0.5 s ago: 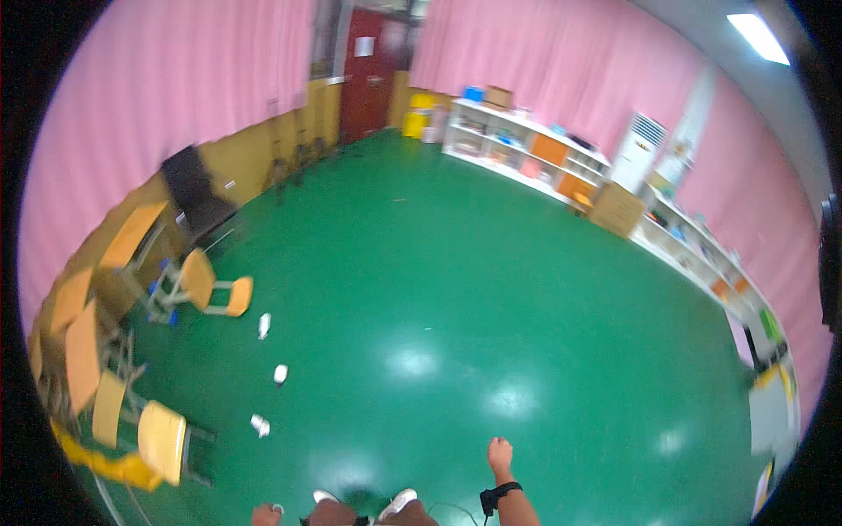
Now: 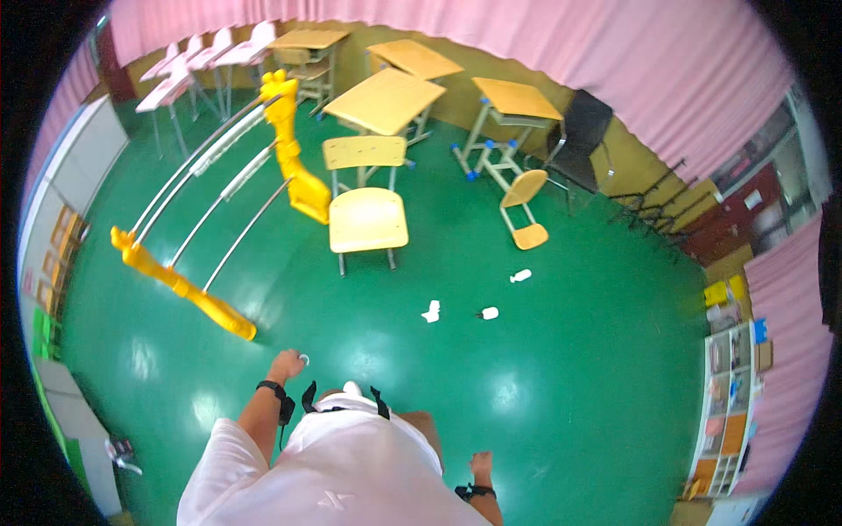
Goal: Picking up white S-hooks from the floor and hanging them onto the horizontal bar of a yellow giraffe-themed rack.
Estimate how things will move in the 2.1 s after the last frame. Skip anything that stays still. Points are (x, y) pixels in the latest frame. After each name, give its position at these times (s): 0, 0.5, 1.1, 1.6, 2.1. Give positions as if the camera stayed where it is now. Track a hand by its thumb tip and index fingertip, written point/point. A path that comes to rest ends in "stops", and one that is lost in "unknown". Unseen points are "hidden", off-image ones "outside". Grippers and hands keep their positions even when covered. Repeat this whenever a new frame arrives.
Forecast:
white plastic S-hook: (304, 359) (291, 352) (257, 318) (226, 262) (223, 243)
white plastic S-hook: hidden hidden (370, 212) (271, 199) (239, 205)
left hand: (303, 358)/(299, 357) (288, 349)/(284, 354) (256, 316)/(259, 324) (226, 260)/(227, 266) (225, 237)/(225, 244)
right hand: (474, 450)/(477, 452) (492, 337)/(494, 338) (366, 212)/(365, 210) (271, 199)/(269, 195) (240, 204)/(240, 204)

